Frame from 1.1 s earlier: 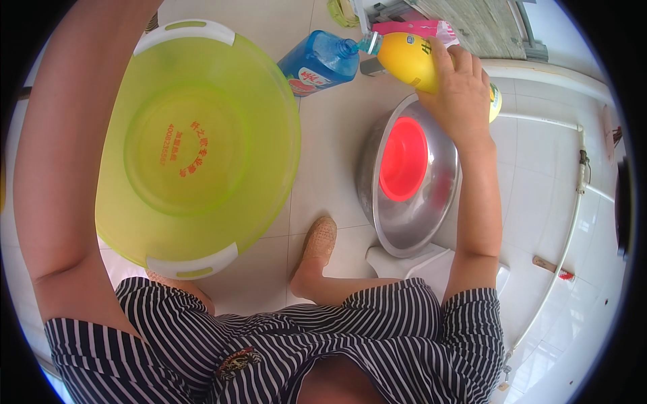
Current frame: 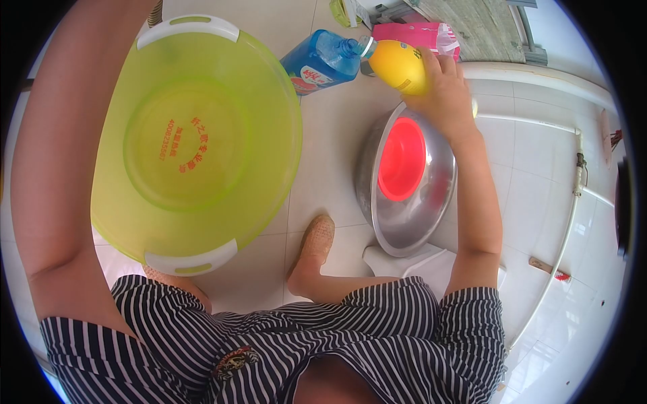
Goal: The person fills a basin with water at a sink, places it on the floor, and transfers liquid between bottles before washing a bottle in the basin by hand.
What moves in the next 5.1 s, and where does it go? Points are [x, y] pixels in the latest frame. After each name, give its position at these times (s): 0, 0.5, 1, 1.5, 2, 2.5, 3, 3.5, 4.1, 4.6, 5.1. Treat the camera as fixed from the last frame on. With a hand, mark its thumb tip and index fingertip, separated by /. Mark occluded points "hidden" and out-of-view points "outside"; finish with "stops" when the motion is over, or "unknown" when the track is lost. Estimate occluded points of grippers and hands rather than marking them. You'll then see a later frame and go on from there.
blue dish soap bottle: [318, 63] [318, 63] [318, 63] [318, 63] [318, 63] [318, 63] [315, 56] [311, 55] [308, 50] stops
blue pump dispenser top: hidden hidden hidden hidden hidden [396, 25] [358, 24] [358, 19] [364, 27] [373, 27] [368, 24]

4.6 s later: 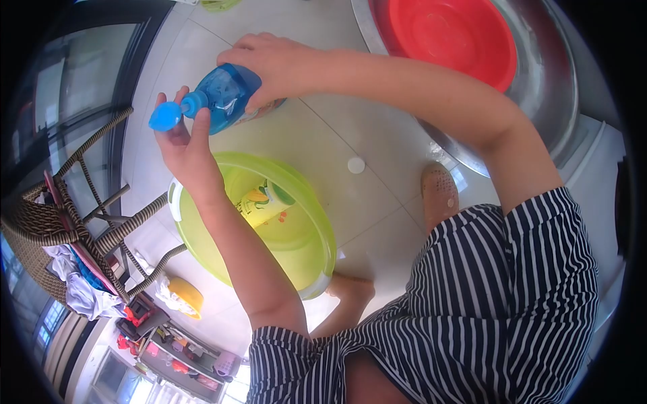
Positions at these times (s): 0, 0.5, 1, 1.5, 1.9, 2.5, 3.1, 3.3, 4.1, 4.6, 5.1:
blue dish soap bottle: [231, 95] [232, 96] [232, 98] [231, 101] [230, 102] [231, 100] [230, 108] [237, 109] [231, 109] [233, 109] [242, 107]
blue pump dispenser top: [174, 113] [173, 115] [173, 121] [169, 125] [174, 123] [170, 123] [169, 115] [172, 107] [192, 101] [188, 108] [199, 107]
left hand: [208, 103]/[167, 96] [210, 104]/[149, 104] [209, 107]/[149, 105] [205, 115]/[143, 116] [206, 111]/[146, 109] [199, 103]/[182, 92] [220, 130]/[177, 117] [228, 123]/[190, 101] [232, 131]/[186, 107] [233, 130]/[188, 107] [241, 124]/[195, 101]
right hand: [257, 108]/[224, 67] [257, 108]/[225, 69] [260, 110]/[224, 70] [258, 111]/[221, 73] [256, 110]/[220, 73] [260, 111]/[223, 72] [221, 116]/[179, 94] [202, 124]/[184, 110] [200, 124]/[181, 100] [206, 124]/[180, 116] [212, 114]/[191, 95]

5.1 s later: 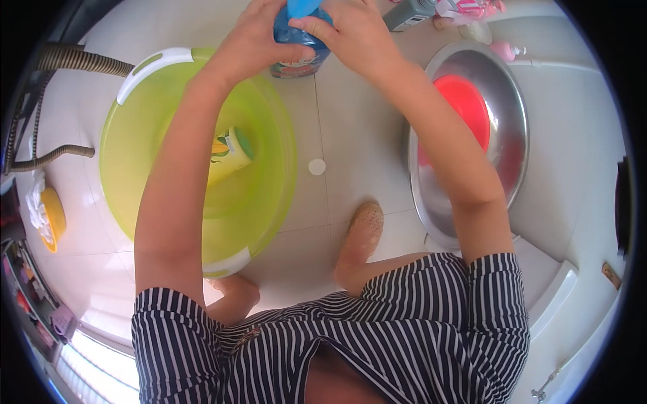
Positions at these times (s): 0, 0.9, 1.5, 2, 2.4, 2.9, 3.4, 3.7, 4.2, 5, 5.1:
blue dish soap bottle: [300, 45] [96, 137] [154, 159] [152, 161] [159, 167] [164, 156] [167, 165] [171, 158] [167, 167] [168, 151] [169, 151]
blue pump dispenser top: [302, 7] hidden [120, 173] [125, 177] [128, 177] [133, 174] [136, 182] [138, 183] [138, 177] [138, 166] [139, 165]
left hand: [307, 53]/[291, 3] [66, 159]/[43, 129] [165, 176]/[127, 148] [169, 176]/[131, 148] [174, 177]/[141, 147] [181, 175]/[138, 147] [185, 180]/[126, 148] [186, 178]/[127, 147] [189, 177]/[130, 146] [181, 180]/[136, 121] [180, 182]/[140, 118]
right hand: [306, 22]/outside [243, 100]/[233, 85] [221, 107]/[229, 113] [147, 186]/[139, 158] [136, 154]/[136, 139] [199, 99]/[188, 112] [146, 141]/[150, 140] [223, 98]/[226, 99] [144, 151]/[143, 144] [176, 127]/[172, 121] [169, 126]/[169, 120]

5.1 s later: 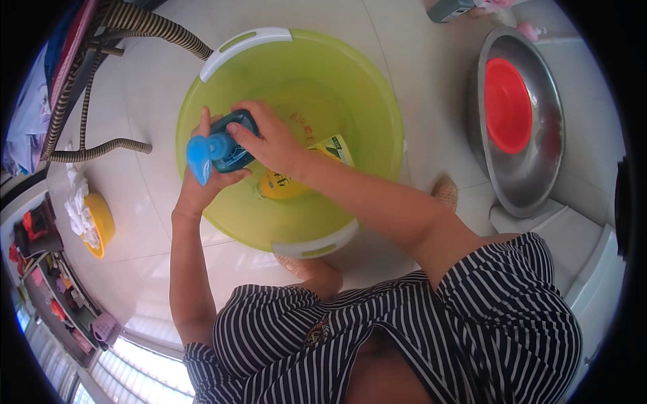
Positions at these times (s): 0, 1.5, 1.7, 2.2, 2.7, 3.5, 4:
blue dish soap bottle: [237, 140] [256, 140] [251, 141] [257, 143] [256, 152] [255, 129] [264, 114]
blue pump dispenser top: [203, 156] [218, 156] [218, 161] [222, 160] [219, 164] [194, 148] [221, 121]
left hand: [248, 173]/[204, 107] [263, 172]/[218, 130] [272, 156]/[236, 132] [272, 163]/[234, 111] [275, 162]/[246, 142] [235, 123]/[222, 118] [267, 126]/[246, 91]
right hand: [238, 114]/[235, 110] [295, 82]/[291, 87] [250, 92]/[238, 109] [274, 94]/[273, 101] [217, 148]/[223, 147] [248, 110]/[236, 109] [280, 77]/[271, 86]

